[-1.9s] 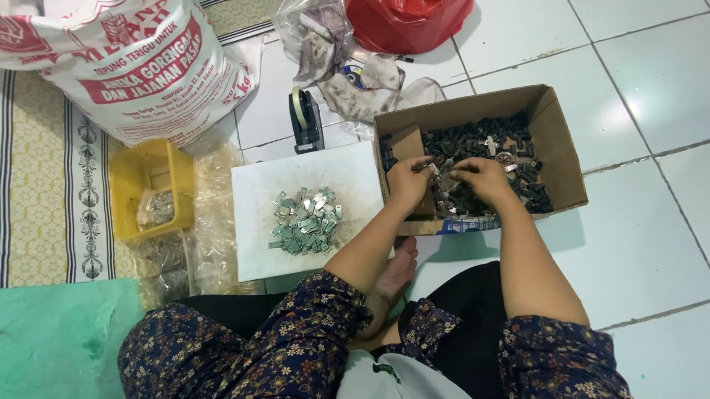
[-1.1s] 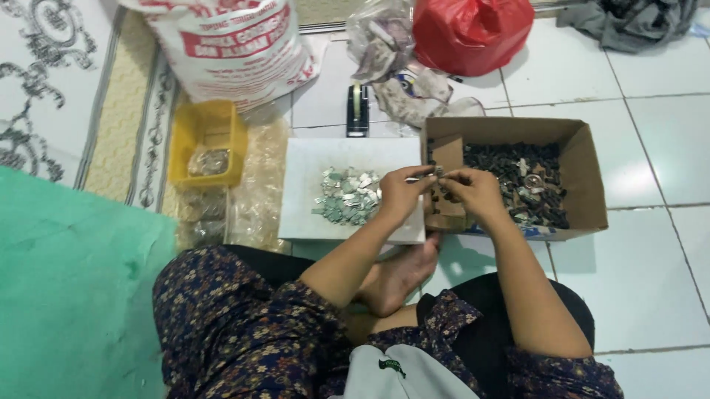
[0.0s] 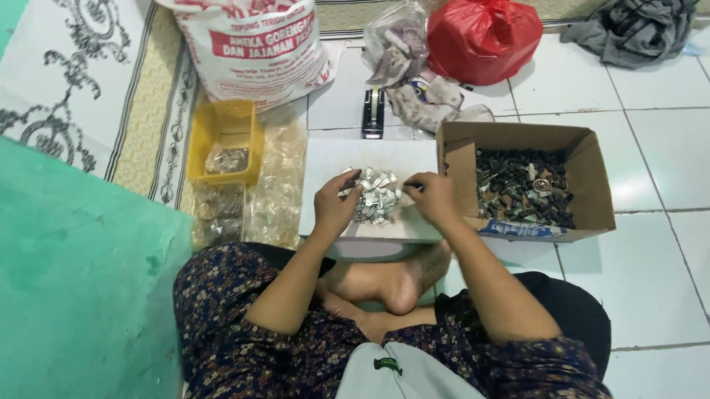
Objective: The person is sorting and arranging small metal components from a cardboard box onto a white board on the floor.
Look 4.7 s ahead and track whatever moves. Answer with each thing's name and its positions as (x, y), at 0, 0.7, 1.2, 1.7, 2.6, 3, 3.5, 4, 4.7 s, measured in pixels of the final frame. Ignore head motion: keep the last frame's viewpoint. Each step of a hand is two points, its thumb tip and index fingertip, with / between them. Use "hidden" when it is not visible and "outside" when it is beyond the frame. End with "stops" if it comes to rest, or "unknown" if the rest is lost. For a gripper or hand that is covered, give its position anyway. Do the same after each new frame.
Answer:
handful of small metal plates: hidden hidden hidden (492, 179) (446, 177) (376, 185) hidden hidden hidden
left hand: (359, 188)/(358, 171) (483, 192)/(490, 185) (477, 186)/(475, 188) (484, 179)/(482, 180) (446, 171)/(445, 168) (372, 184)/(369, 174) (406, 181)/(408, 166) (495, 187)/(497, 187) (474, 171)/(473, 179)
right hand: (407, 190)/(406, 183) (523, 193)/(521, 187) (495, 191)/(491, 178) (493, 191)/(489, 187) (449, 184)/(450, 181) (386, 197)/(382, 190) (499, 172)/(501, 163) (502, 198)/(498, 190) (491, 187)/(485, 178)

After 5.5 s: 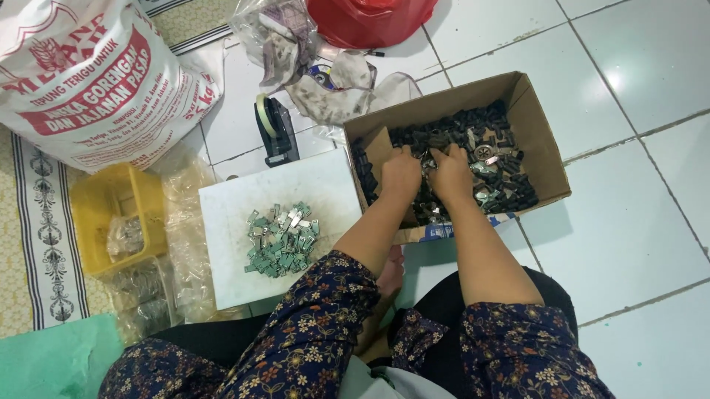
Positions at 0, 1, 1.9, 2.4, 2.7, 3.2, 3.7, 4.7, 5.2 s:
handful of small metal plates: hidden (430, 166) (436, 171) (442, 181) (415, 195) (280, 260) hidden hidden hidden
left hand: (409, 161)/(408, 166) (415, 163)/(415, 169) (433, 176)/(427, 159) (428, 183)/(429, 173) (405, 205)/(405, 192) (282, 279)/(270, 258) (245, 272)/(231, 246) (419, 175)/(425, 168) (422, 167)/(427, 163)
right hand: (432, 169)/(433, 155) (431, 171)/(435, 167) (445, 174)/(446, 161) (454, 182)/(454, 164) (421, 201)/(421, 181) (296, 262)/(286, 247) (317, 235)/(305, 222) (449, 182)/(446, 170) (447, 184)/(446, 176)

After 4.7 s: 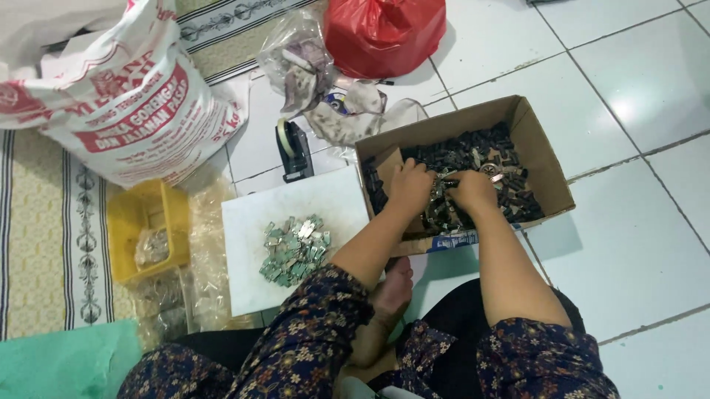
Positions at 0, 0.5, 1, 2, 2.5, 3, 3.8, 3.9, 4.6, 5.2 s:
handful of small metal plates: hidden hidden hidden hidden hidden hidden (443, 174) (443, 173) (377, 222) (273, 271)
left hand: (423, 184)/(429, 178) (426, 178)/(431, 174) (457, 155)/(450, 151) (428, 173)/(431, 171) (427, 173)/(429, 179) (428, 173)/(431, 172) (439, 178)/(433, 164) (439, 179)/(434, 167) (385, 228)/(378, 211) (277, 280)/(270, 263)
right hand: (451, 192)/(449, 181) (450, 195)/(449, 188) (459, 184)/(463, 176) (450, 182)/(444, 173) (450, 186)/(443, 175) (449, 182)/(444, 177) (460, 172)/(461, 171) (459, 172)/(460, 171) (461, 198)/(467, 193) (338, 247)/(345, 238)

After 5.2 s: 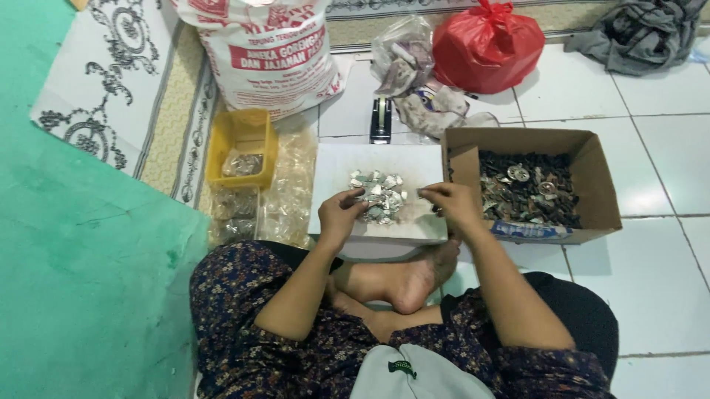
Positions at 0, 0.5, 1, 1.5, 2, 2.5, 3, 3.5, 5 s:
left hand: (367, 207)/(362, 193) (358, 197)/(361, 177) (368, 189)/(368, 170) (500, 185)/(504, 175) (498, 174)/(496, 179) (494, 175)/(493, 181) (496, 178)/(495, 182) (495, 179)/(495, 181) (498, 173)/(499, 177)
right hand: (424, 196)/(428, 192) (382, 198)/(380, 188) (464, 192)/(464, 180) (531, 195)/(533, 186) (516, 192)/(508, 185) (515, 187)/(507, 180) (513, 183)/(508, 182) (513, 185)/(508, 189) (539, 185)/(538, 187)

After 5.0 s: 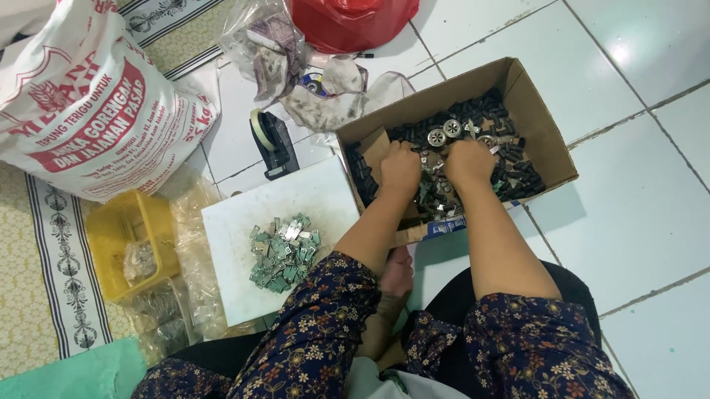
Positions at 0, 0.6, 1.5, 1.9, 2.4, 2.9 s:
handful of small metal plates: hidden hidden (425, 161) (423, 164) (284, 247) hidden
left hand: (408, 159)/(409, 164) (410, 155)/(410, 161) (413, 165)/(417, 157) (417, 163)/(419, 158) (282, 252)/(276, 240) (238, 273)/(230, 258)
right hand: (455, 158)/(456, 159) (434, 166)/(430, 159) (431, 169)/(431, 162) (426, 170)/(429, 163) (296, 252)/(300, 240) (304, 247)/(294, 234)

